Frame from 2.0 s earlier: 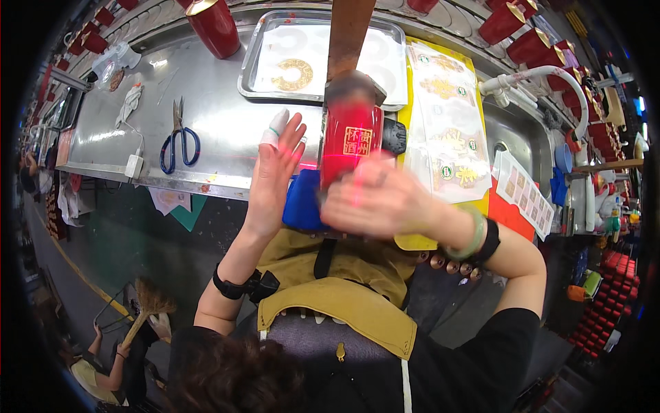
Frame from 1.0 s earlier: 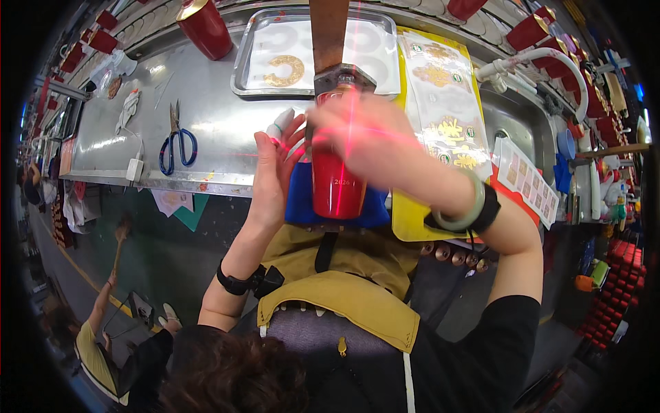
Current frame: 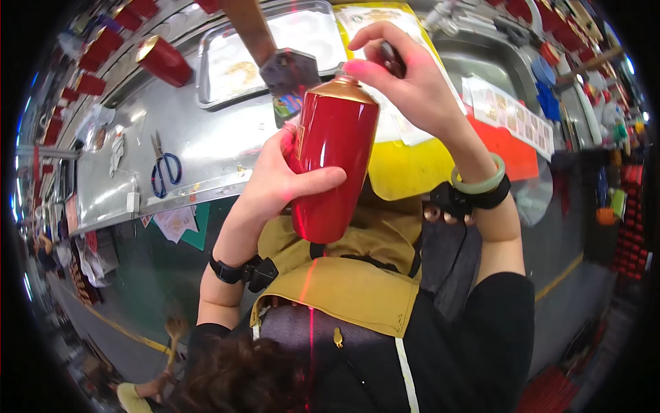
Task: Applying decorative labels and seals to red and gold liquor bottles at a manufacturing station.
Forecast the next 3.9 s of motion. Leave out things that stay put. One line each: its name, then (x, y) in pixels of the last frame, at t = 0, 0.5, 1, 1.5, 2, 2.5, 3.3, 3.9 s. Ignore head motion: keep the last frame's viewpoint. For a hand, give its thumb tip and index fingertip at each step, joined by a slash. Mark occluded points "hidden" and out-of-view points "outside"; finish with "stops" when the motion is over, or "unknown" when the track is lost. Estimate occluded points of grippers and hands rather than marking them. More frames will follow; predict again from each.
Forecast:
red and gold bottle with gold label: (332, 155) (497, 227) (462, 244) (425, 234) (477, 219) hidden hidden hidden
red bottle with gold shoulder: (164, 60) (164, 60) (164, 60) (164, 60) (164, 60) (168, 57) (231, 138) (215, 134)
thin black squeegee card: (392, 59) (564, 246) (478, 255) (445, 228) (386, 183) (294, 122) (357, 101) hidden
dark green glossy scraper: (343, 95) (343, 95) (343, 95) (343, 95) (343, 95) (343, 95) (333, 88) (179, 154)
left hand: (340, 172)/(326, 125) (445, 274)/(485, 178) (390, 206)/(408, 163) (353, 208)/(366, 172) (206, 135)/(193, 113) (186, 46)/(155, 57) (191, 126)/(229, 109) (210, 129)/(212, 113)
right hand: (348, 62)/(355, 50) (542, 235)/(539, 222) (475, 250)/(478, 246) (422, 237)/(425, 241) (486, 213)/(479, 210) (303, 117)/(287, 97) (352, 98)/(356, 79) (290, 69)/(260, 70)

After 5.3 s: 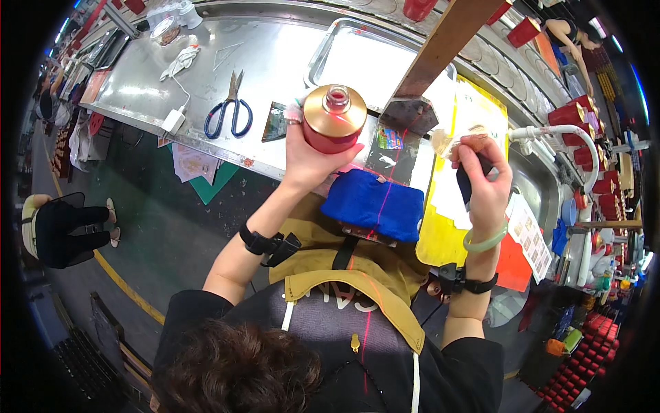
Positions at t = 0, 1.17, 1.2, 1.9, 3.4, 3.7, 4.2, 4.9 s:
red bottle with gold shoulder: (333, 122) (342, 138) stops
gold horseshoe-shaped decal: (452, 142) (411, 120) (408, 118) (381, 127) (371, 121) (372, 122) (370, 122) (459, 141)
thin black squeegee card: (469, 178) (430, 172) (428, 169) (403, 168) (393, 151) (393, 155) (392, 152) (492, 160)
left hand: (362, 149)/(322, 99) (362, 169)/(322, 103) (362, 170)/(322, 105) (313, 155)/(289, 104) (322, 139)/(290, 88) (320, 140)/(289, 90) (324, 139)/(294, 90) (333, 156)/(294, 88)
right hand: (461, 149)/(459, 142) (404, 149)/(436, 106) (401, 149)/(435, 104) (367, 157)/(395, 107) (358, 138)/(383, 102) (359, 141)/(385, 104) (358, 139)/(384, 103) (468, 148)/(481, 128)

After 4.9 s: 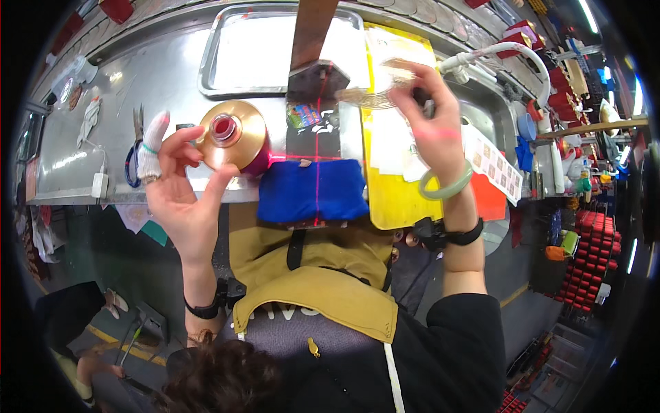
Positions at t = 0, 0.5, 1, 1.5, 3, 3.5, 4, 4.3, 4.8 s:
gold horseshoe-shaped decal: (373, 95) (452, 109) (441, 82) (281, 110) (253, 104) stops
thin black squeegee card: (423, 101) (452, 93) (470, 88) (330, 144) (298, 134) stops
left hand: (237, 165)/(171, 113) (248, 175)/(200, 113) (260, 165)/(208, 112) (231, 185)/(230, 162) (214, 144)/(199, 146) (215, 145)/(191, 125) (215, 142)/(194, 125) (215, 140)/(200, 139) (220, 141)/(199, 135)
right hand: (391, 97)/(400, 71) (442, 108)/(448, 107) (451, 82)/(445, 72) (280, 141)/(286, 79) (261, 132)/(266, 88) stops

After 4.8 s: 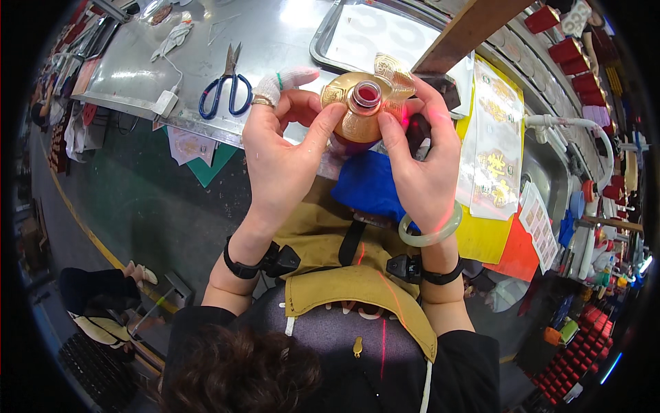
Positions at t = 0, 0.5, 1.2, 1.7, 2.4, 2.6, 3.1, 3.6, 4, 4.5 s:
red bottle with gold shoulder: (357, 112) (361, 111) (361, 112) (365, 109) stops
gold horseshoe-shaped decal: (391, 89) (393, 93) (394, 94) (391, 96) (394, 95) (393, 96) (403, 104) (402, 102) (406, 103) (395, 106)
thin black squeegee card: (418, 134) (420, 131) (420, 131) (410, 136) (410, 137) (408, 137) (420, 146) (424, 146) (429, 141) (415, 140)
left hand: (340, 109)/(317, 94) (340, 111)/(315, 78) (341, 112)/(314, 84) (340, 101)/(319, 68) (328, 92)/(350, 85) (337, 105)/(337, 75) (369, 155)/(352, 102) (393, 141)/(356, 88) (388, 149)/(365, 88) (348, 116)/(343, 87)
right hand: (381, 118)/(403, 80) (381, 117)/(403, 79) (380, 118)/(401, 83) (358, 124)/(387, 77) (359, 125)/(392, 77) (357, 125)/(392, 73) (370, 131)/(412, 91) (391, 120)/(408, 90) stops

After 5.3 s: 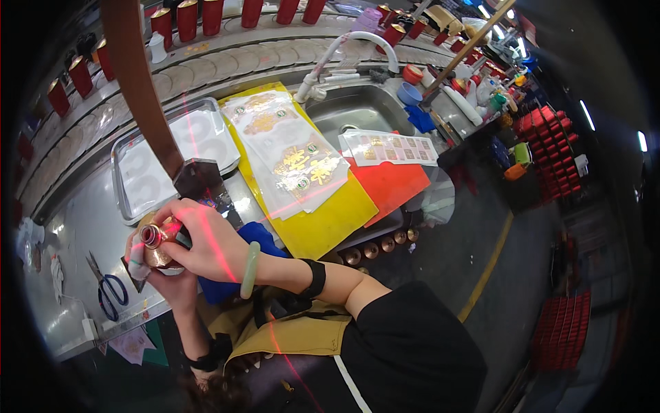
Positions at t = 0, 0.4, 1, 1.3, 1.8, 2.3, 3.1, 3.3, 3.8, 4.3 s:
red bottle with gold shoulder: (161, 245) (160, 244) (161, 243) (162, 243) (164, 243) (163, 240) (168, 240) (168, 233) stops
gold horseshoe-shaped decal: (168, 232) (168, 240) (170, 231) (172, 231) (172, 231) (170, 223) (169, 217) (176, 217) stops
thin black squeegee card: (184, 237) (196, 215) (191, 237) (192, 235) (202, 225) (200, 238) (165, 239) (164, 271) (182, 282) (187, 299)
left hand: (189, 247)/(138, 241) (189, 259)/(137, 245) (191, 248)/(142, 236) (189, 251)/(146, 238) (195, 249)/(148, 234) (195, 242)/(179, 224) (199, 243)/(145, 232) (202, 237)/(147, 229) (195, 242)/(143, 226) (200, 235)/(149, 221)
right hand: (166, 246)/(162, 218) (179, 220)/(175, 197) (164, 269)/(163, 208) (163, 263)/(162, 218) (168, 232)/(166, 217) (174, 215)/(171, 215) (196, 261)/(171, 259) (196, 269)/(173, 269) (201, 273)/(180, 279) (208, 280)/(189, 291)

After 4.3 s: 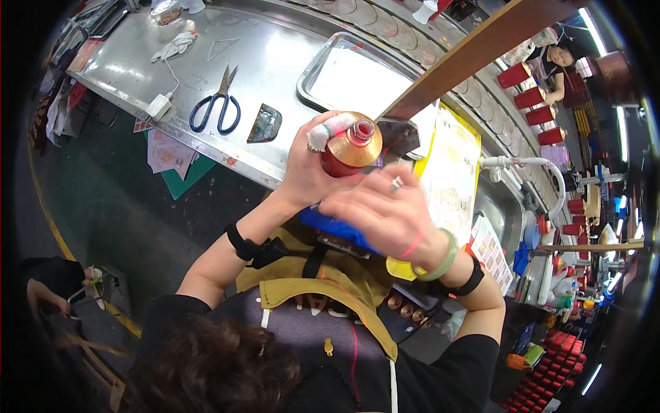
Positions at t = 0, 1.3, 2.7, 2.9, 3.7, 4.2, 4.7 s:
red bottle with gold shoulder: (351, 146) (353, 144) (343, 143) (337, 147) (334, 151) stops
gold horseshoe-shaped decal: (370, 145) (372, 142) (361, 143) (358, 139) (354, 151) (354, 150) (357, 141)
thin black squeegee card: (322, 206) (334, 206) (357, 165) (362, 158) (338, 194) (342, 180) (365, 156)
left hand: (363, 174)/(348, 120) (364, 177)/(347, 114) (358, 171)/(335, 115) (349, 175)/(336, 122) (346, 178)/(333, 119) (344, 179)/(334, 121) (334, 182)/(331, 124)
right hand: (355, 215)/(337, 205) (367, 206)/(349, 204) (363, 199)/(352, 191) (369, 193)/(359, 181) (365, 204)/(348, 195) (366, 198)/(352, 189) (376, 185)/(367, 173)

